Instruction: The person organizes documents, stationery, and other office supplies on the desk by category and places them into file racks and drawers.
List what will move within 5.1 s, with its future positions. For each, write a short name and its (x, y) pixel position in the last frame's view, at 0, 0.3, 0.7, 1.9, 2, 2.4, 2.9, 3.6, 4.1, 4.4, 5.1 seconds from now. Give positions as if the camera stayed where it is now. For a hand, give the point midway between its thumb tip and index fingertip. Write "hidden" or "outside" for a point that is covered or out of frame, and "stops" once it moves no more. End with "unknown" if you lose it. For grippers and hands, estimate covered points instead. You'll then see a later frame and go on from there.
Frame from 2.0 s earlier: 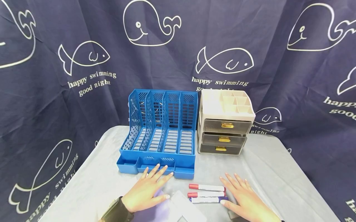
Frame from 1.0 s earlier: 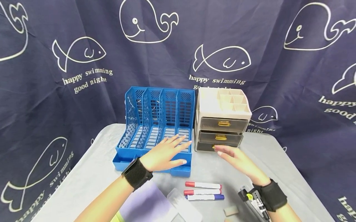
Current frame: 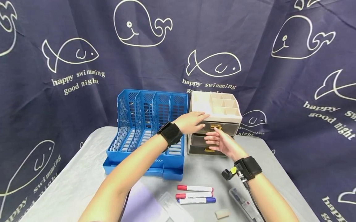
smoky transparent drawer with gold handle: (218, 128) (217, 127) (216, 127) (217, 133) (217, 134) (217, 136) stops
left hand: (206, 121) (205, 116) (205, 115) stops
right hand: (209, 132) (210, 130) (211, 128) (213, 137) (213, 138) (214, 142) (215, 146) (216, 153) (226, 164) (238, 181) (241, 197)

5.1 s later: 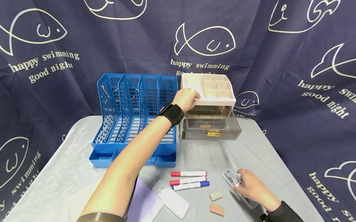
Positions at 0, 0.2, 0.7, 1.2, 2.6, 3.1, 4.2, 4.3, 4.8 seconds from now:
clear compass case with label: (239, 187) (239, 187) (238, 187) (234, 178) (217, 137) (216, 120) (207, 122) stops
right hand: (235, 182) (236, 187) (237, 190) (235, 181) (221, 140) (218, 122) (208, 123) stops

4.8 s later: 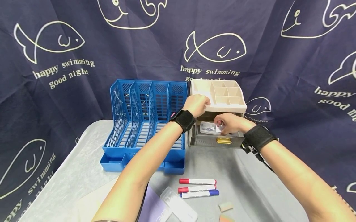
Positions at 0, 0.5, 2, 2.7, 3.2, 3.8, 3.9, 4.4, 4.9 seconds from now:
translucent plastic case with hang tab: (179, 205) (179, 205) (179, 205) (179, 205) (175, 205) (174, 204) (174, 204) (177, 200) (184, 198)
right hand: (218, 131) (219, 127) (189, 176) (175, 209) (173, 210) (171, 207) (171, 207) (175, 204) (181, 202)

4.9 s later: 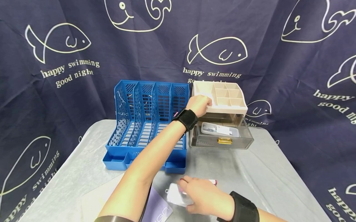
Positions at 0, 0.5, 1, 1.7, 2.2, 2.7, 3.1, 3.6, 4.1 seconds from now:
translucent plastic case with hang tab: (185, 196) (200, 182) (214, 163) (221, 148) (222, 136) (223, 128) stops
right hand: (182, 199) (196, 185) (210, 163) (218, 149) (218, 137) (218, 127) (221, 123) (220, 122) (218, 125)

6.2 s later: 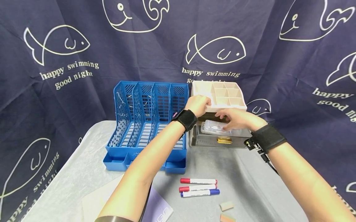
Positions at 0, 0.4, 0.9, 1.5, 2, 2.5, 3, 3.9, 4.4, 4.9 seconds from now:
right hand: (219, 123) (221, 124) (223, 130) (221, 142) (221, 145) (219, 144) (220, 143) (221, 141) (221, 140) (221, 138)

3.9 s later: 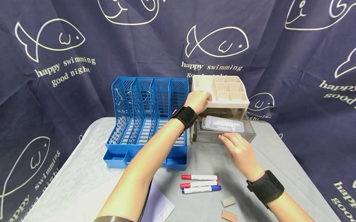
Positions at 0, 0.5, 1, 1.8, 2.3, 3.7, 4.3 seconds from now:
smoky transparent drawer with gold handle: (225, 131) (225, 131) (225, 129) (225, 127) (224, 125) (222, 121) (221, 119)
right hand: (222, 139) (222, 137) (222, 135) (222, 133) (223, 131) (221, 125) (219, 122)

